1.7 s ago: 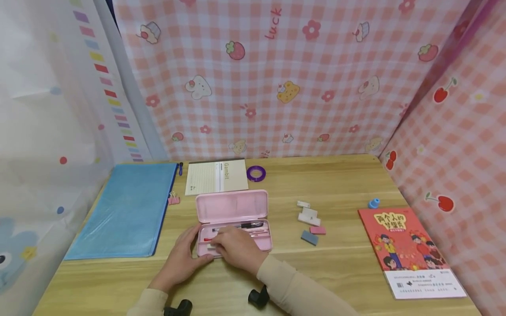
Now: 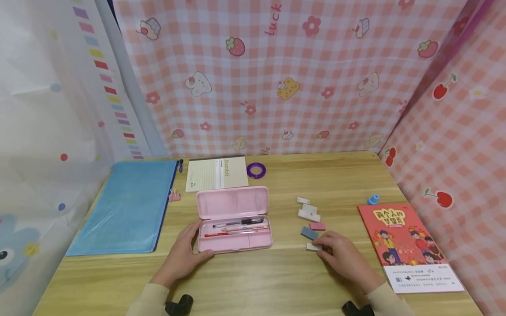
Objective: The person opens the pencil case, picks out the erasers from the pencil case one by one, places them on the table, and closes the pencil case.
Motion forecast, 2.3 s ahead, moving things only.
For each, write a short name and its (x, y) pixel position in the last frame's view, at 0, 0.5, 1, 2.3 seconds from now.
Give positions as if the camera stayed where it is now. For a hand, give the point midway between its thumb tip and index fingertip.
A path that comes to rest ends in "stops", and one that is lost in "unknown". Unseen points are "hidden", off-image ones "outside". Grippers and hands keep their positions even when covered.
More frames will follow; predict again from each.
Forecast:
right hand: (310, 244) (312, 242) (312, 241) (255, 203)

